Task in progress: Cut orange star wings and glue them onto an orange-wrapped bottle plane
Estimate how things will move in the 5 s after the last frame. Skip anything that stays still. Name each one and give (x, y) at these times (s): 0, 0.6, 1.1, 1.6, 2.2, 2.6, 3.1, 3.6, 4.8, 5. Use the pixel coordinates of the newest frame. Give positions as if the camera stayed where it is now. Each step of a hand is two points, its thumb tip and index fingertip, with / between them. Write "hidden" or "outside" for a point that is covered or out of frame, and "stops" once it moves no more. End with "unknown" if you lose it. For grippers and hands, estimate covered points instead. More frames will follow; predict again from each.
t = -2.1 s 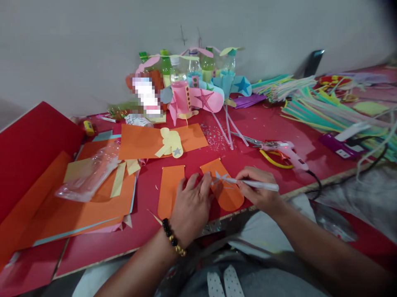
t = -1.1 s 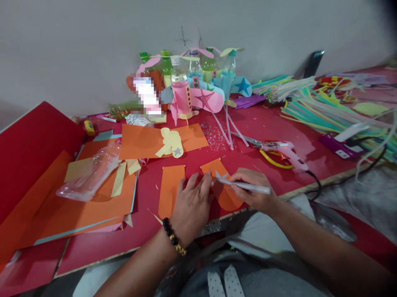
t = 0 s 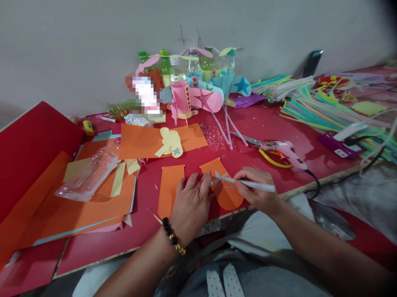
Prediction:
right hand: (237, 182)/(237, 184) (233, 186)/(231, 188) (232, 189)/(229, 189) (232, 189)/(229, 189) (236, 185)/(234, 187) (236, 182)/(235, 185) (236, 183)/(235, 186) (236, 183)/(235, 187) (234, 188)/(231, 188) (235, 188)/(232, 188)

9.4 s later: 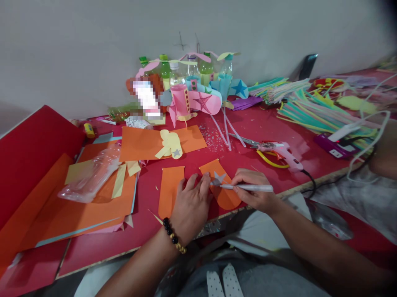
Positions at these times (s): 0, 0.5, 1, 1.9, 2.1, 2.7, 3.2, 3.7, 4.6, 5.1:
silver marker pen with white barrel: (246, 187) (245, 187) (244, 187) (245, 193) (245, 195) (246, 189) (246, 193) (246, 191) (246, 190) (247, 195)
right hand: (236, 188)/(235, 190) (234, 188)/(232, 189) (234, 189)/(232, 189) (234, 195)/(231, 196) (235, 198)/(232, 199) (235, 190)/(234, 191) (235, 196)/(233, 197) (235, 192)/(233, 193) (236, 191)/(234, 192) (235, 197)/(234, 198)

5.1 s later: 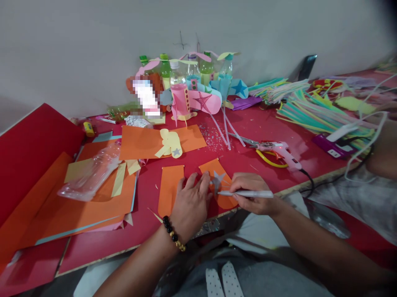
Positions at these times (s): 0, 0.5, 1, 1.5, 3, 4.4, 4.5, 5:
silver marker pen with white barrel: (246, 194) (245, 195) (245, 197) (245, 193) (245, 192) (248, 182) (248, 182) (252, 173)
right hand: (235, 196)/(233, 197) (234, 197)/(232, 198) (235, 200)/(232, 202) (235, 196)/(232, 196) (235, 193)/(232, 195) (237, 181)/(237, 185) (237, 180)/(237, 184) (241, 171)/(239, 171)

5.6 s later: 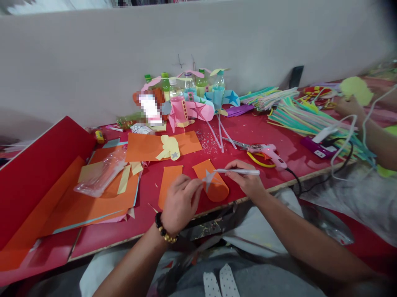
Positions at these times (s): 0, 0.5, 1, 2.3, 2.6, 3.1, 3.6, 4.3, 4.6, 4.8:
silver marker pen with white barrel: (238, 172) (242, 171) (245, 178) (240, 185) (240, 189) (239, 187) (239, 189) (238, 184) (239, 192) (239, 192)
left hand: (202, 186)/(205, 185) (222, 212)/(228, 195) (211, 212)/(216, 202) (210, 210)/(211, 194) stops
right hand: (227, 171)/(227, 172) (232, 169)/(232, 171) (236, 176)/(234, 179) (230, 184)/(230, 184) (230, 190)/(228, 190) (230, 187)/(228, 187) (229, 190)/(227, 189) (229, 183)/(227, 183) (229, 194)/(227, 193) (229, 193)/(227, 193)

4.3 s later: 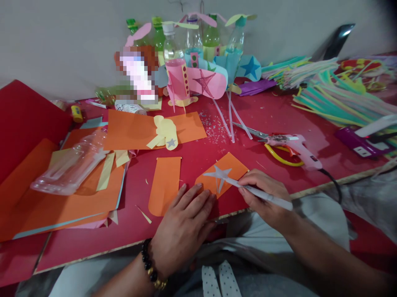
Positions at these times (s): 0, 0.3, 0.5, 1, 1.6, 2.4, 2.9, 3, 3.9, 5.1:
silver marker pen with white barrel: (256, 192) (258, 204) (258, 204) (258, 205) (257, 196) (257, 198) (254, 194) (252, 191) (251, 191) (257, 202)
right hand: (244, 189)/(240, 189) (243, 204)/(241, 204) (243, 203)/(240, 203) (244, 205)/(240, 206) (243, 193)/(240, 193) (241, 196)/(238, 195) (241, 192)/(237, 190) (241, 189)/(236, 187) (238, 190)/(234, 186) (243, 202)/(239, 200)

